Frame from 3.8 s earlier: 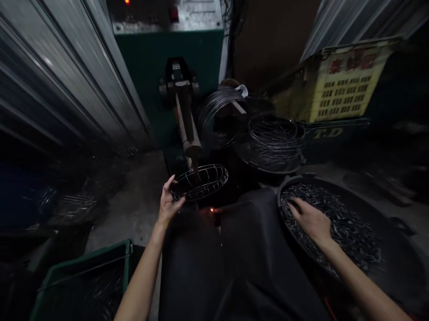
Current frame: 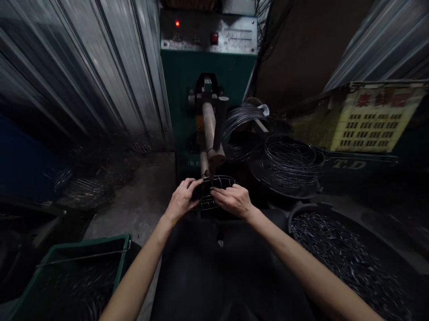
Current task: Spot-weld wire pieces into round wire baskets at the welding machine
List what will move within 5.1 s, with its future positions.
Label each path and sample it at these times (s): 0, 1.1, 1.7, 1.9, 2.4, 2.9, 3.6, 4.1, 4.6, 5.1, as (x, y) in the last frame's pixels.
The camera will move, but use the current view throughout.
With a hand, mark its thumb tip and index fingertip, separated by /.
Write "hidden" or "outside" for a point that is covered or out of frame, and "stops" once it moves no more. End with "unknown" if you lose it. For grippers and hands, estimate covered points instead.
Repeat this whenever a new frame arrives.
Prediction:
round wire basket: (213, 191) (223, 205) (226, 206) (230, 207) (225, 209) (215, 201) (212, 198) (211, 198) (212, 191) (210, 215)
small bent wire piece: hidden (312, 275) (280, 235) (244, 217) (222, 207) (214, 200) (211, 197) (211, 194) (210, 191) hidden
left hand: (196, 199)/(203, 181) (206, 210)/(201, 191) (212, 210)/(210, 192) (213, 211)/(216, 194) (211, 213)/(213, 194) (205, 206)/(204, 189) (200, 203)/(202, 186) (201, 202)/(202, 184) (200, 196)/(199, 175) (186, 226)/(188, 213)
right hand: (214, 195)/(211, 193) (310, 275)/(309, 275) (284, 237)/(280, 232) (252, 222)/(244, 218) (228, 212)/(219, 210) (221, 204)/(213, 203) (217, 202)/(209, 201) (217, 200)/(210, 198) (215, 195)/(207, 194) (274, 209)/(270, 202)

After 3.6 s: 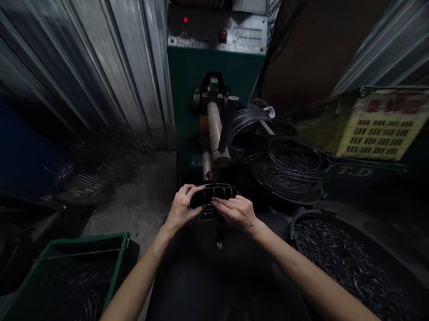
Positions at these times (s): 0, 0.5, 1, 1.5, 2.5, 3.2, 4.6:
round wire basket: (214, 200) (214, 199) (214, 193) (211, 217) (182, 246) (206, 206) (193, 214)
left hand: (201, 204)/(204, 186) (203, 203)/(204, 185) (201, 197)/(201, 176) (186, 228)/(190, 215) (178, 256)/(162, 236) (207, 196)/(194, 194) (206, 185)/(208, 191)
right hand: (219, 204)/(211, 203) (219, 202)/(212, 200) (217, 197)/(209, 195) (279, 215)/(275, 207) (197, 215)/(194, 216) (253, 203)/(254, 196) (234, 177)/(229, 175)

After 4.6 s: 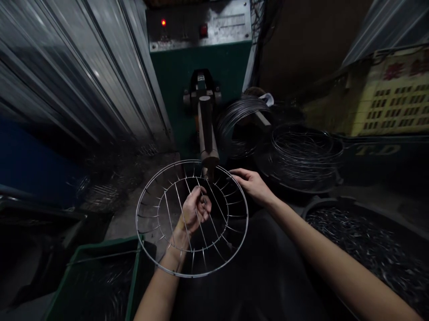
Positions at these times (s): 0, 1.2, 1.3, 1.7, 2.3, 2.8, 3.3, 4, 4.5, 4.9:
round wire basket: (192, 217) (195, 217) (192, 214) (196, 217) (195, 217) (196, 219) (195, 213) (188, 208) stops
left hand: (202, 187)/(206, 192) (202, 187)/(206, 193) (201, 187)/(206, 193) (200, 187)/(206, 194) (201, 187)/(207, 193) (202, 189)/(207, 194) (197, 184)/(202, 189) (187, 182)/(193, 185) (187, 179)/(192, 186) (184, 178)/(189, 185)
right hand: (230, 176)/(226, 174) (224, 177)/(221, 175) (223, 178)/(220, 175) (222, 177)/(219, 174) (221, 177)/(219, 174) (220, 178)/(219, 176) (214, 173)/(214, 172) (219, 174)/(220, 173) (225, 179)/(223, 175) (217, 173)/(218, 172)

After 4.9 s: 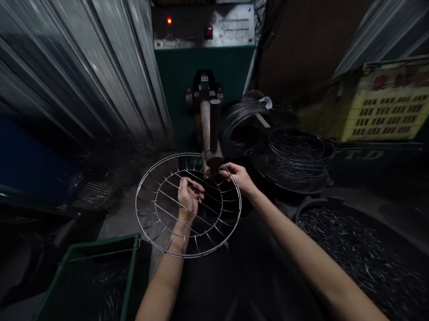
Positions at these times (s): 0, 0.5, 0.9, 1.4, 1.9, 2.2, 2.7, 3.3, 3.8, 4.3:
left hand: (186, 176)/(191, 182) (185, 181)/(188, 187) (179, 176)/(183, 183) (179, 177)/(182, 184) (177, 180)/(181, 184) (178, 179)/(180, 185) (177, 182)/(181, 187) (195, 198)/(185, 183) (192, 188)/(184, 188) (194, 194)/(185, 186)
right hand: (219, 171)/(219, 171) (230, 184)/(228, 180) (220, 174)/(220, 174) (218, 173)/(218, 172) (224, 176)/(224, 174) (220, 174)/(221, 174) (223, 176)/(223, 176) (227, 182)/(225, 178) (219, 173)/(221, 172) (222, 175)/(221, 171)

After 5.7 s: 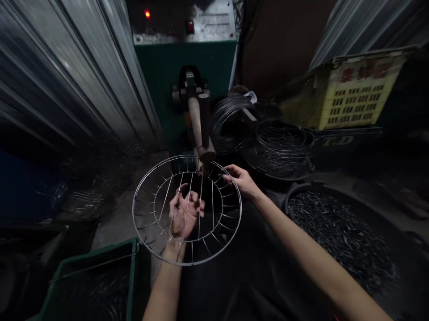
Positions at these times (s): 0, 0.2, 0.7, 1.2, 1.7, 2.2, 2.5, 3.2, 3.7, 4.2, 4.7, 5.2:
round wire basket: (187, 209) (185, 200) (183, 200) (184, 202) (181, 198) (181, 196) (181, 197) (181, 197) (182, 198) (181, 197) (180, 197) (182, 201)
left hand: (181, 192)/(188, 183) (177, 188)/(183, 180) (175, 187)/(181, 179) (178, 188)/(181, 183) (177, 187)/(179, 182) (175, 186)/(176, 181) (177, 185)/(179, 179) (177, 183)/(178, 178) (179, 184)/(187, 177) (176, 184)/(184, 175) (178, 185)/(182, 180) (181, 188)/(179, 182)
right hand: (223, 177)/(223, 172) (216, 173)/(216, 169) (210, 169)/(211, 167) (217, 174)/(218, 173) (217, 173)/(219, 171) (214, 168)/(216, 168) (219, 173)/(220, 171) (214, 170)/(217, 169) (221, 177)/(222, 174) (213, 169)/(216, 168) (215, 172)/(217, 171) (223, 179)/(224, 177)

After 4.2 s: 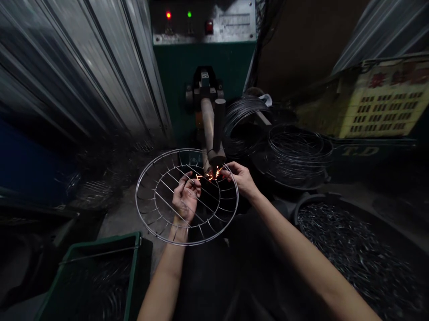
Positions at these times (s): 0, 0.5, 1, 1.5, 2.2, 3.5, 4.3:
round wire basket: (187, 196) (186, 196) (188, 200) (188, 194) (186, 194) (184, 187) (184, 188)
left hand: (183, 183)/(191, 174) (185, 184)/(189, 179) (188, 187)/(186, 181) (187, 184)/(184, 178) (188, 184)/(182, 179) (189, 178)/(177, 177) (195, 183)/(178, 179)
right hand: (222, 171)/(224, 170) (223, 174)/(225, 172) (231, 181)/(232, 180) (226, 174)/(226, 172) (227, 173)/(227, 171) (219, 166)/(221, 165) (227, 181)/(228, 175)

